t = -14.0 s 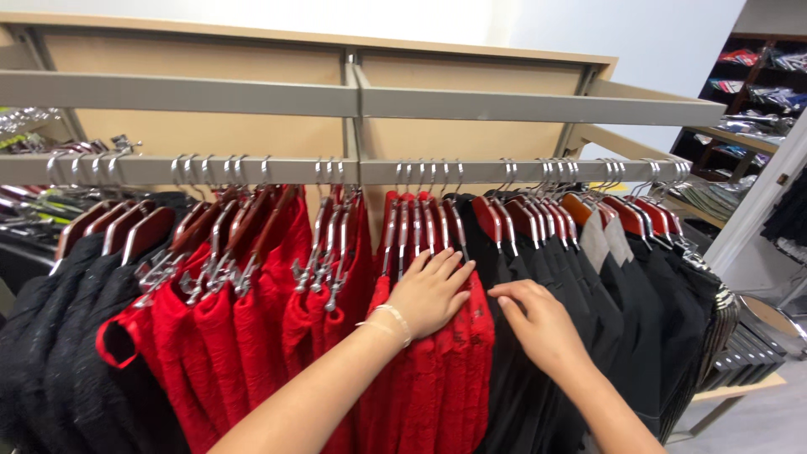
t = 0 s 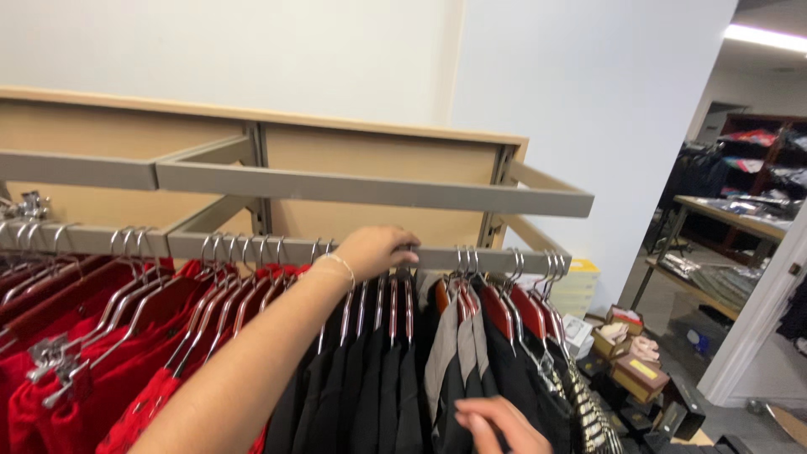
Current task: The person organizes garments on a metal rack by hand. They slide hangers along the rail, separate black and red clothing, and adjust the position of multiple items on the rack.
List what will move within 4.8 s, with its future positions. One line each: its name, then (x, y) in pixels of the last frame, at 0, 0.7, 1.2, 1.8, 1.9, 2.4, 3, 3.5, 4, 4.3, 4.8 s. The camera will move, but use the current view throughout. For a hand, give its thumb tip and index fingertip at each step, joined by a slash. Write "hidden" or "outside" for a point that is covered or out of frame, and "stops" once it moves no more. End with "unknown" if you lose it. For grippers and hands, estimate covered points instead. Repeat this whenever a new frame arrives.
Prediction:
bunch of red patterned tops on hangers: (202, 378) (202, 378) (202, 378) (241, 367) (240, 373) (193, 384) (223, 354) stops
bunch of black jackets on hangers: (359, 372) (383, 353) (370, 356) stops
small bunch of red garments on clip hangers: (82, 372) (82, 372) (82, 372) (82, 372) (82, 372) (82, 372) (84, 357) (79, 359) (63, 347) stops
large bunch of red skirts on clip hangers: (19, 328) (19, 328) (19, 328) (19, 328) (19, 328) (19, 328) (19, 328) (19, 328) (19, 328) outside (58, 347)
left hand: (417, 256)/(417, 245) (414, 263)/(423, 235) (276, 399)/(293, 362) (171, 273)/(208, 275) (175, 273)/(215, 276) (29, 270)/(118, 248) (18, 266)/(115, 275) (12, 270)/(112, 279) outside outside outside

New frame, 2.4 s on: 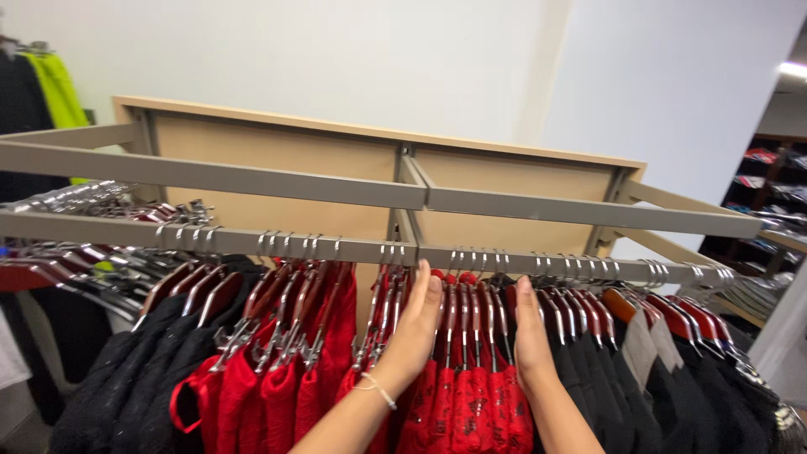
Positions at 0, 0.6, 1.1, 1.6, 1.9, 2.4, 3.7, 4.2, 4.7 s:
bunch of red patterned tops on hangers: (472, 378) (467, 355) stops
large bunch of red skirts on clip hangers: (271, 372) (271, 372) (271, 372) (271, 372) (272, 358) (297, 345) (280, 346) stops
bunch of black sparkly garments on hangers: (139, 366) (139, 366) (139, 366) (139, 366) (139, 366) (139, 366) (146, 354) (178, 357) (172, 359)
left hand: (430, 281)/(418, 262) (359, 276)/(376, 284) (366, 280)/(386, 287) (187, 238)/(229, 249) (201, 261)/(235, 270) (228, 260)/(260, 264) (102, 281)/(154, 278) (172, 301)/(185, 288) (150, 303)/(172, 294)
right hand: (525, 289)/(522, 279) (407, 279)/(403, 285) (408, 280)/(403, 283) (394, 264)/(380, 264) (328, 273)/(339, 283) (338, 270)/(351, 279) (178, 286)/(207, 286) (189, 296)/(208, 300) (196, 296)/(200, 306)

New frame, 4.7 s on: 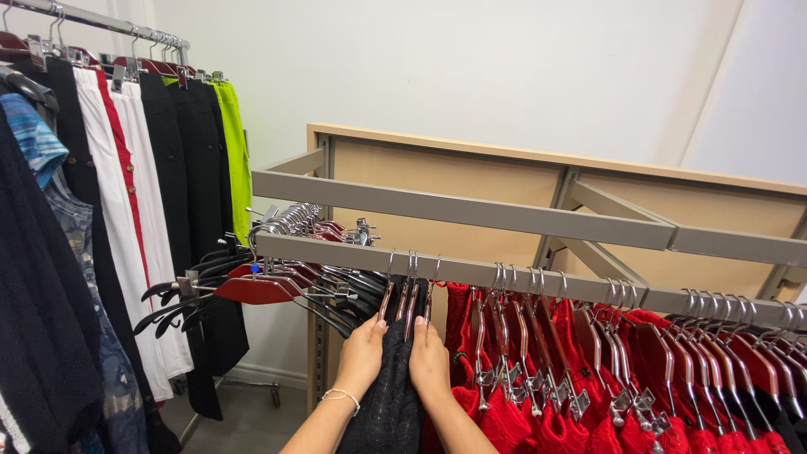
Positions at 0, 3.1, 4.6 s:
bunch of black jackets on hangers: hidden outside (781, 413)
bunch of black sparkly garments on hangers: (395, 378) (741, 374) (741, 374)
left hand: (381, 324)/(390, 314) outside/(749, 370) (772, 378)/(724, 363)
right hand: (422, 320)/(412, 328) outside outside/(799, 356)

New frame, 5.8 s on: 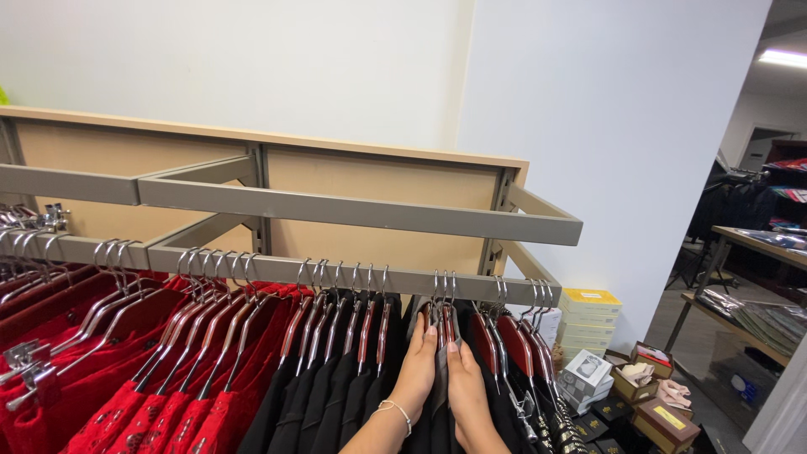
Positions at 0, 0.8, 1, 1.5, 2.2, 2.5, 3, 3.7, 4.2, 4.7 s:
bunch of black garments on clip hangers: (507, 391) (507, 391) (507, 391) (501, 385) (505, 377) (513, 379) (591, 370) stops
bunch of black-and-white striped garments: (552, 404) (552, 404) (552, 404) (552, 404) (552, 404) (552, 404) (552, 404) (536, 380) (566, 377) (553, 384)
left hand: (430, 327)/(420, 314) (467, 371)/(460, 340) (470, 369)/(467, 344) (482, 334)/(468, 323) (478, 333)/(468, 313) (482, 334)/(474, 312) (514, 340)/(489, 316) (526, 336)/(515, 319) (567, 311)/(555, 279) (543, 319)/(530, 286)
right hand: (453, 344)/(451, 334) (507, 430)/(521, 382) (554, 403)/(544, 373) (492, 339)/(491, 322) (491, 334)/(487, 314) (491, 337)/(488, 316) (543, 357)/(536, 323) (542, 336)/(532, 322) (579, 314)/(578, 288) (551, 310)/(543, 282)

